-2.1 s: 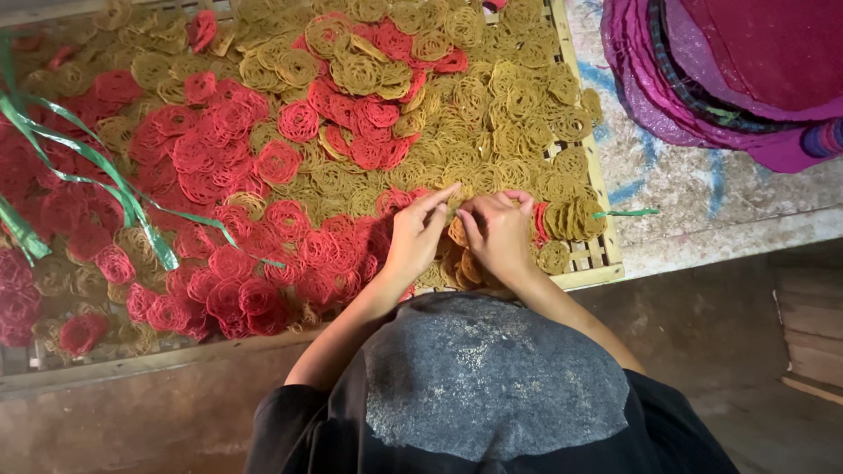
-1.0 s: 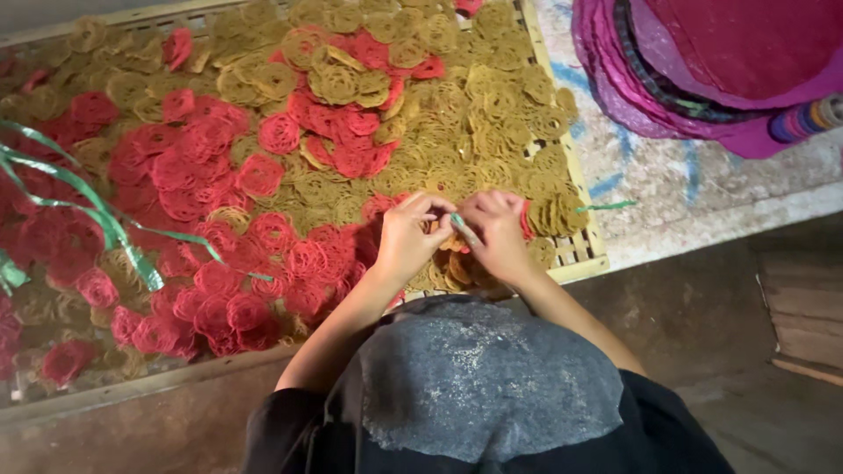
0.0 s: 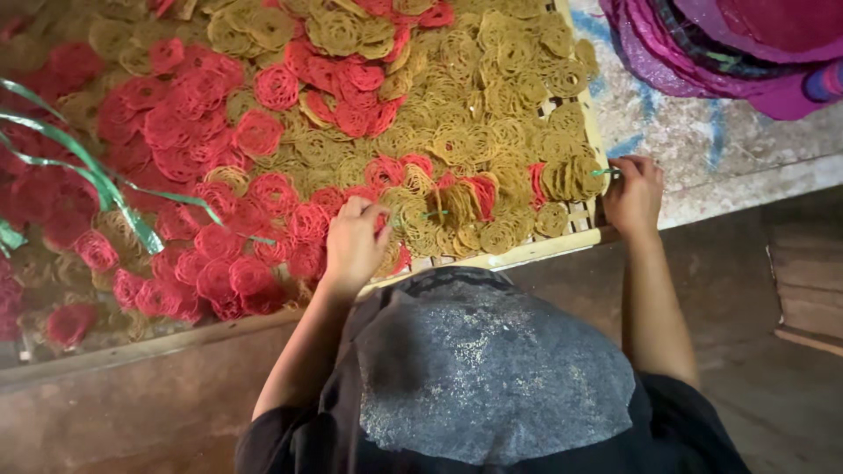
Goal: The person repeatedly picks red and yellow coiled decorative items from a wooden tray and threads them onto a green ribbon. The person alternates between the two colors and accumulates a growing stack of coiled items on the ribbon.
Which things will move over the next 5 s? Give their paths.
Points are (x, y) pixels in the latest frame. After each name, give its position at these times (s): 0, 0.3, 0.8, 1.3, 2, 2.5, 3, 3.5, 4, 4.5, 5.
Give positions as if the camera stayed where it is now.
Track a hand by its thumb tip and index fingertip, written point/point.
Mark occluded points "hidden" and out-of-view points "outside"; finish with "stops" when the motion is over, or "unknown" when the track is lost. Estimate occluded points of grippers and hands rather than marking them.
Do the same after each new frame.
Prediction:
green ribbon with threaded coils: (501, 194) (495, 189) (474, 187) (473, 185) (482, 189) (516, 189) (507, 194) (515, 199) stops
red coil: hidden hidden hidden hidden hidden hidden hidden (390, 176) (422, 197) (425, 199) (428, 202)
left hand: (389, 229)/(386, 213) (398, 227)/(393, 209) (399, 203)/(398, 200) (391, 136)/(387, 137) (355, 174)/(351, 170) (414, 207)/(409, 193) (341, 149)/(359, 119) (369, 177)/(379, 166) (403, 199)/(413, 187) (411, 204)/(421, 194) (415, 207)/(424, 197)
right hand: (619, 180)/(612, 163) (614, 173)/(612, 165) (585, 174)/(583, 176) (558, 166)/(550, 179) (593, 175)/(588, 170) (427, 212)/(431, 198) (431, 206)/(434, 204) (437, 208)/(444, 206) stops

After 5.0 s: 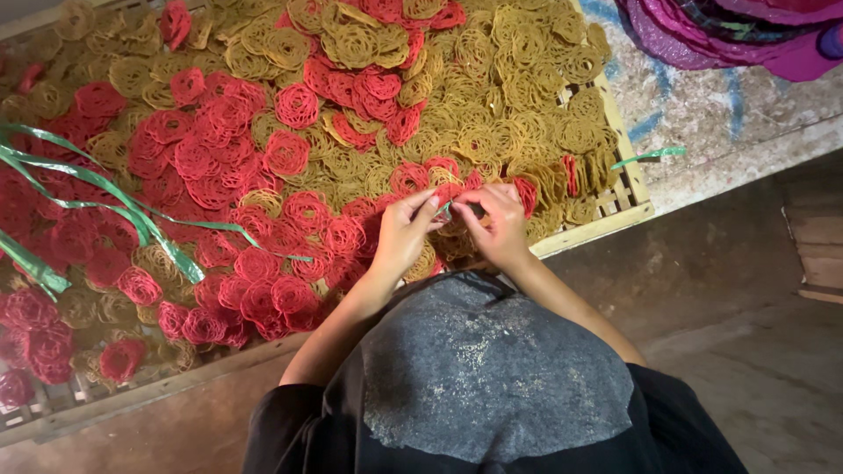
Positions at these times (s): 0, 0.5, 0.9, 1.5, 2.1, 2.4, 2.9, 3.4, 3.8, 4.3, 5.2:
red coil: (449, 195) (455, 195) (455, 195) (457, 197) (465, 207) (468, 208) (466, 209) (466, 205) (468, 202) hidden hidden
red coil: hidden hidden hidden hidden hidden hidden hidden hidden hidden (405, 169) (438, 172)
left hand: (436, 200)/(444, 190) (446, 208)/(454, 193) (445, 208)/(449, 191) (444, 215)/(450, 193) (452, 220)/(460, 211) (461, 218)/(460, 215) (458, 218)/(457, 210) (463, 221)/(456, 215) (462, 216)/(458, 207) (389, 182)/(387, 160) (421, 175)/(428, 168)
right hand: (456, 206)/(462, 202) (458, 207)/(466, 204) (458, 207)/(461, 203) (460, 209)/(463, 187) (475, 222)/(476, 217) (476, 224)/(475, 219) (474, 234)/(473, 225) (475, 234)/(479, 224) (479, 230)/(482, 224) (478, 211)/(479, 202) (458, 192)/(462, 185)

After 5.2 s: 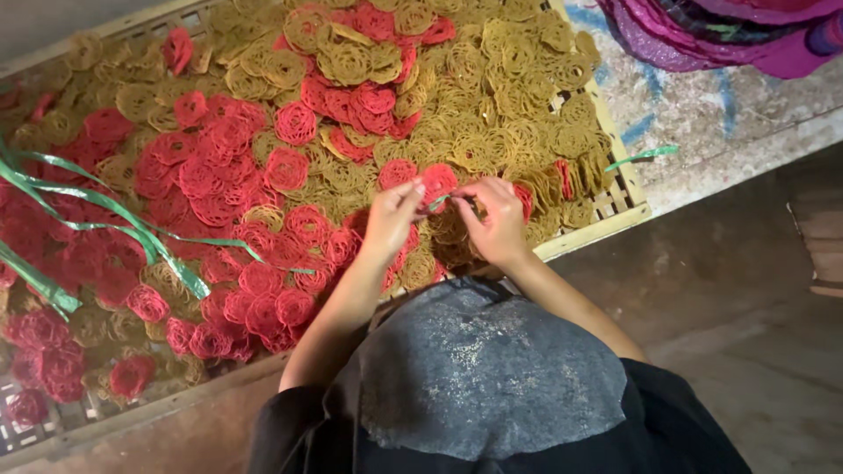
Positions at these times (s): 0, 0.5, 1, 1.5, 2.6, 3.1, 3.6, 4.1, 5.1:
red coil: (437, 183) (448, 209) (461, 217) (474, 220) hidden hidden hidden hidden hidden
red coil: (295, 122) (295, 122) (295, 122) (295, 122) (440, 191) (450, 212) (468, 220) hidden hidden
red coil: hidden hidden hidden hidden (322, 132) (322, 132) (322, 132) (370, 141) (442, 196)
left hand: (421, 187)/(429, 180) (439, 212)/(447, 197) (448, 217)/(445, 209) (395, 183)/(383, 151) (431, 205)/(443, 196) (436, 211)/(440, 205) (455, 190)/(458, 174) (359, 156)/(362, 175) (435, 202)/(440, 193)
right hand: (456, 201)/(460, 195) (459, 208)/(457, 188) (474, 223)/(465, 207) (474, 205)/(469, 202) (449, 210)/(453, 202) (456, 213)/(455, 195) (477, 199)/(470, 198) (475, 201)/(472, 195) (455, 216)/(455, 206)

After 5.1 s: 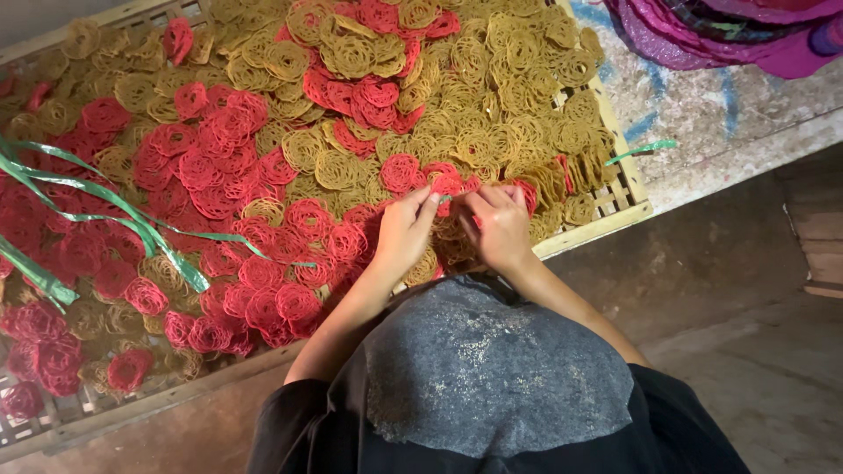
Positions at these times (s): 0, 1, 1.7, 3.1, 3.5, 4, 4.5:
red coil: (445, 191) (449, 209) hidden hidden hidden hidden hidden
yellow coil: hidden hidden hidden (450, 177) (443, 184) (450, 202) (469, 196)
left hand: (437, 198)/(442, 188) (443, 204)/(444, 197) (449, 199)/(453, 196) (433, 176)/(445, 178) (435, 195)/(442, 190) (440, 203)/(449, 188) (448, 198)/(449, 192)
right hand: (457, 211)/(457, 202) (463, 213)/(458, 190) (461, 209)/(464, 199) (474, 191)/(473, 181) (453, 201)/(453, 190) (457, 202)/(457, 178) (487, 208)/(483, 191)

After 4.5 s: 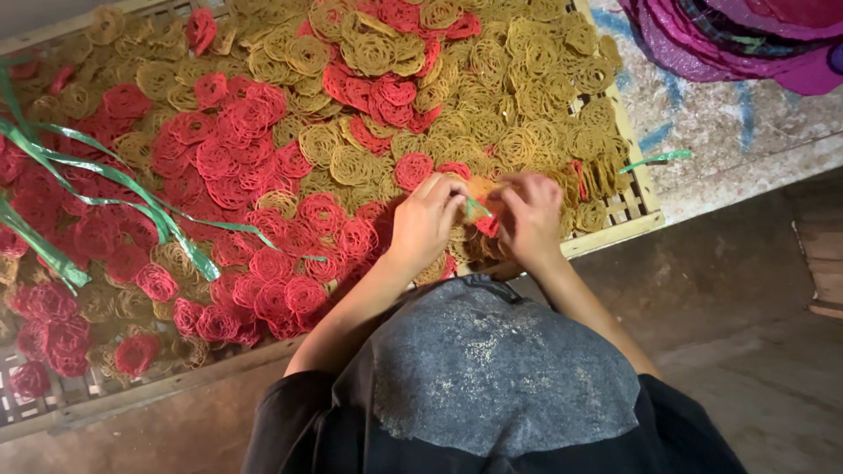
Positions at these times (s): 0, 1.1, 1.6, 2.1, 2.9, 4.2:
yellow coil: hidden (456, 187) (461, 198) (474, 207) (496, 216) hidden
left hand: (462, 198)/(463, 193) (440, 199)/(443, 187) (444, 212)/(454, 194) (453, 194)/(453, 193) (522, 159)/(532, 130) (453, 180)/(469, 159)
right hand: (500, 211)/(496, 193) (462, 205)/(468, 203) (464, 205)/(472, 198) (491, 211)/(486, 196) (515, 209)/(520, 205) (465, 197)/(475, 191)

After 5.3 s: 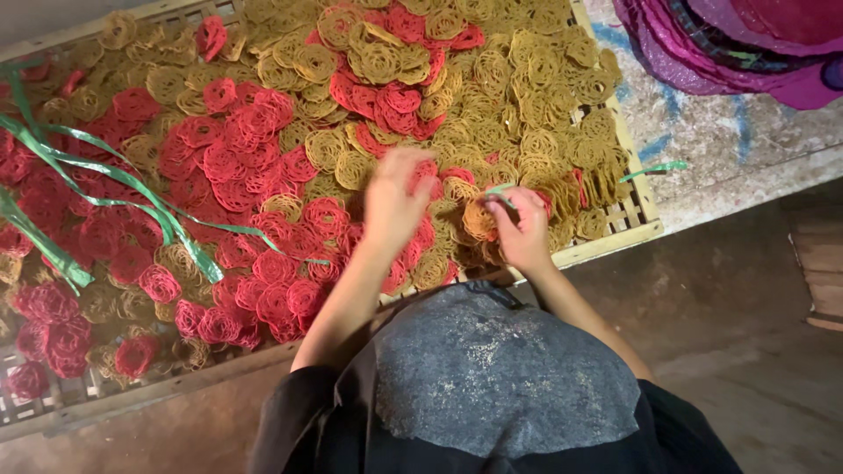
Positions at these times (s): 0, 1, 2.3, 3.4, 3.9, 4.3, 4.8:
yellow coil: (354, 169) (439, 188) (465, 195) (476, 217) hidden hidden hidden
yellow coil: (325, 147) hidden hidden hidden (425, 176) (469, 178) (472, 181)
left hand: (431, 184)/(431, 158) (426, 189)/(412, 180) (455, 204)/(473, 175) (351, 167)/(359, 135) (405, 179)/(406, 169) (435, 197)/(437, 190) (447, 199)/(447, 192)
right hand: (489, 203)/(488, 201) (471, 202)/(477, 201) (471, 207)/(477, 202) (484, 209)/(481, 207) (472, 208)/(474, 205) (462, 202)/(468, 202) (463, 205)/(467, 201)

